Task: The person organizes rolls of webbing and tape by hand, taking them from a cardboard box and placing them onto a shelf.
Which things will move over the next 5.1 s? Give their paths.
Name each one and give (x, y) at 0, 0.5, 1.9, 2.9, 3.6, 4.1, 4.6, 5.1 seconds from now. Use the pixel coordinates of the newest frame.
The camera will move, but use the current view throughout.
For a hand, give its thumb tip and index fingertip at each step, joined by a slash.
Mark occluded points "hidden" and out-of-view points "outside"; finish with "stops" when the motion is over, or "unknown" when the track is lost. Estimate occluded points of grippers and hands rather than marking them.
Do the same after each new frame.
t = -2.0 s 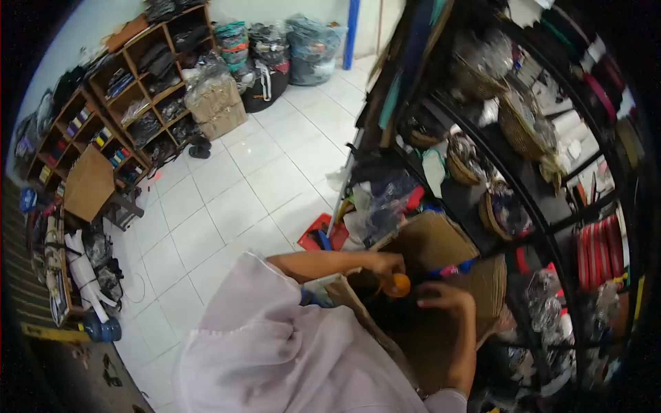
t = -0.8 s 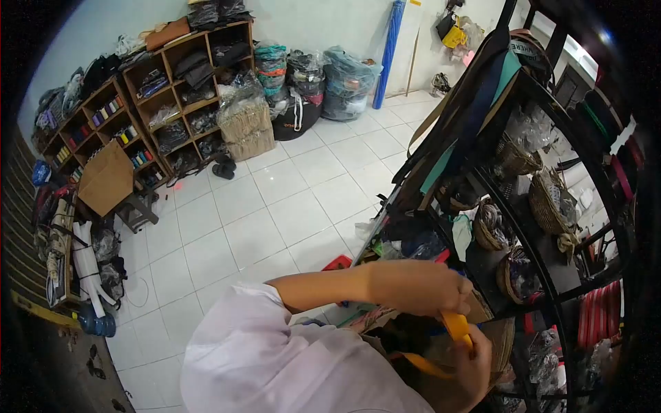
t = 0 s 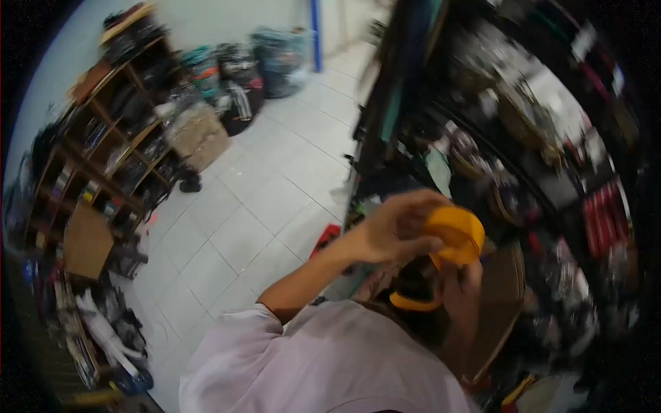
yellow webbing roll: (453, 234) (402, 111) (310, 278) (324, 306) (361, 264) (378, 283) (442, 305) (413, 304)
left hand: (438, 241)/(449, 208) (373, 104)/(390, 88) (302, 303)/(312, 267) (311, 317)/(316, 295) (360, 290)/(362, 255) (367, 304)/(381, 276) (423, 325)/(440, 292) (395, 312)/(413, 286)
right hand: (444, 256)/(443, 244) (485, 304)/(465, 305) (314, 295)/(323, 271) (327, 320)/(332, 284) (363, 288)/(366, 264) (414, 330)/(423, 303) (432, 324)/(446, 298) (404, 322)/(415, 289)

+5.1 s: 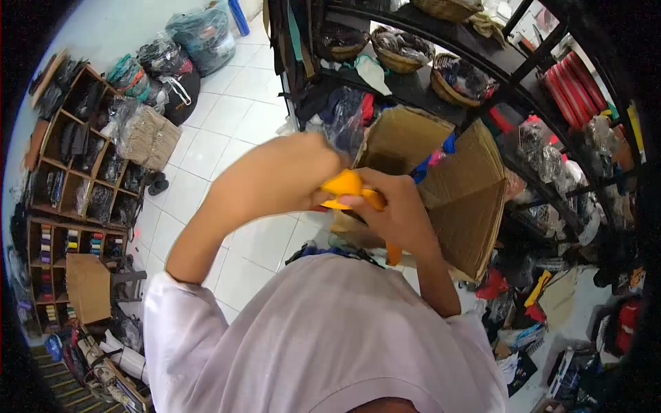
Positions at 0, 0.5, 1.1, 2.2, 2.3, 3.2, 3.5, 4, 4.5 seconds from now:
yellow webbing roll: (345, 188) (310, 145) (317, 157) (346, 189) (351, 199) (380, 148) (370, 111) (370, 138) (359, 130)
left hand: (323, 202)/(335, 166) (274, 114)/(302, 126) (330, 128)/(313, 123) (355, 172)/(330, 167) (372, 201)/(338, 180) (387, 155)/(383, 120) (375, 116)/(368, 98) (377, 156)/(380, 120) (366, 144)/(367, 101)
right hand: (342, 213)/(346, 173) (319, 195)/(322, 160) (328, 185)/(321, 161) (352, 226)/(359, 184) (362, 230)/(367, 186) (476, 181)/(435, 177) (467, 157)/(450, 150) (405, 123)/(402, 125) (379, 127)/(382, 105)

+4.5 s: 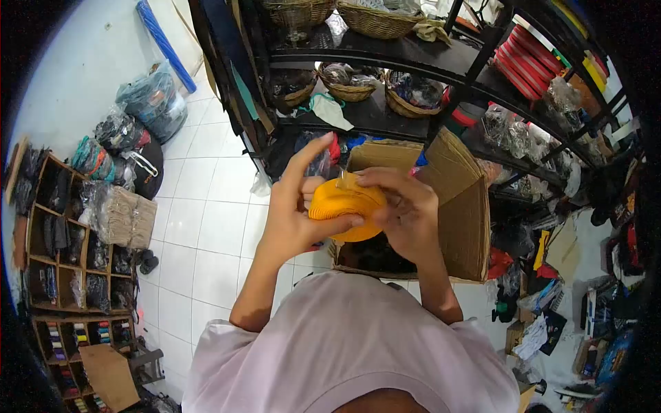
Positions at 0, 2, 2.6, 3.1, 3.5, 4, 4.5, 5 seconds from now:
yellow webbing roll: (348, 210) hidden hidden hidden hidden (442, 57) stops
neon orange tape roll: hidden (343, 255) (343, 255) (349, 251) (353, 248) (472, 163) (482, 129) (488, 101)
small dark green webbing roll: hidden (366, 215) (366, 215) (366, 215) (366, 215) (366, 215) (366, 215) (389, 186)
left hand: (357, 220)/(347, 175) (428, 122)/(418, 97) (308, 394)/(308, 393) outside (313, 366)/(310, 362) (305, 297)/(303, 295) (344, 168)/(348, 163) (367, 225)/(365, 218)
right hand: (367, 202)/(363, 179) (395, 222)/(380, 211) (360, 240)/(358, 233) (343, 260)/(345, 259) (352, 245)/(348, 239) (487, 175)/(470, 151) (515, 102)/(529, 92) (465, 321)/(467, 321)

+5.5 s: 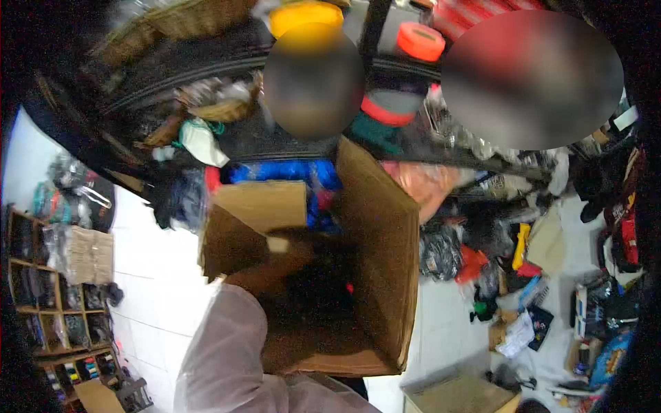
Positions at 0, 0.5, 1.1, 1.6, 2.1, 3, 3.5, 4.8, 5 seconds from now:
small dark green webbing roll: (306, 163) outside hidden hidden hidden (298, 3) stops
stack of black and green webbing rolls: hidden hidden hidden hidden hidden (214, 306) (151, 249) (84, 338) (60, 315)
left hand: (305, 261)/(313, 247) (300, 10)/outside (317, 216)/(332, 205) (303, 294)/(304, 287) (301, 275)/(302, 259) (205, 339)/(180, 238) (109, 248)/(133, 178) (88, 343)/(67, 255) (44, 315)/(39, 237)
right hand: (399, 383)/(396, 379) (362, 345)/(363, 340) outside outside (395, 398)/(395, 394) (294, 339)/(305, 276) (154, 279)/(202, 167) unknown

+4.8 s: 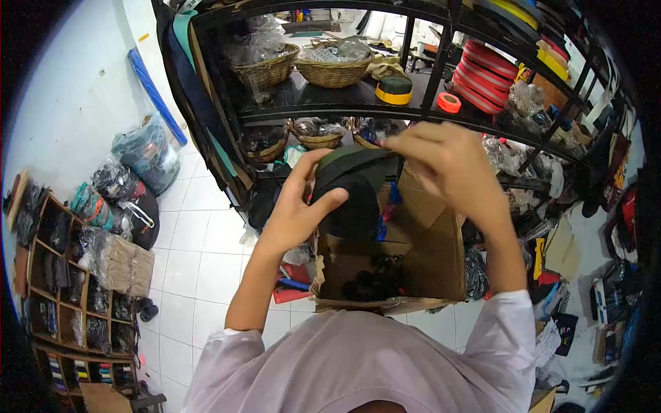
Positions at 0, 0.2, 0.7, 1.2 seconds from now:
stack of black and green webbing rolls: (351, 191) (343, 175) (341, 165) (352, 170)
left hand: (351, 195)/(337, 158) (333, 169)/(317, 143) (318, 155)/(303, 144) (324, 163)/(314, 148)
right hand: (412, 159)/(392, 141) (395, 186)/(377, 164) (376, 193)/(385, 172) (379, 197)/(390, 175)

